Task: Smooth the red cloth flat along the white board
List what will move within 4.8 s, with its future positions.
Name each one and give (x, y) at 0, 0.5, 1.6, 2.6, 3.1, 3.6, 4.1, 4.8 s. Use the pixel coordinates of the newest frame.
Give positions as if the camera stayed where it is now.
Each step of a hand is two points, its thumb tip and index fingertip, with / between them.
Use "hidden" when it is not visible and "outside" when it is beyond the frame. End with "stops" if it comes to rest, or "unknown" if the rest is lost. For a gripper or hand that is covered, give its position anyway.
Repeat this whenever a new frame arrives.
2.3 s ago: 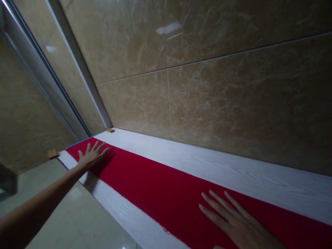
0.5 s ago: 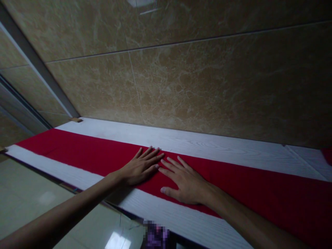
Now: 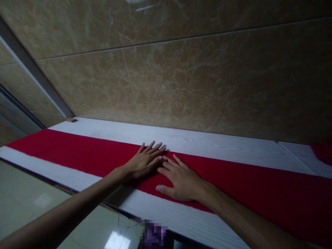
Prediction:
left hand: (162, 159)/(166, 150) (159, 158)/(163, 148) (159, 157)/(162, 148) (182, 143)/(182, 136) (183, 142)/(182, 136) (164, 125)/(170, 133) (169, 127)/(164, 137) (171, 128)/(164, 138)
right hand: (154, 191)/(155, 168) (154, 191)/(154, 168) (157, 192)/(156, 166) (171, 189)/(170, 165) (171, 189)/(171, 165) (160, 168)/(162, 156) (168, 170)/(172, 153) (176, 178)/(180, 157)

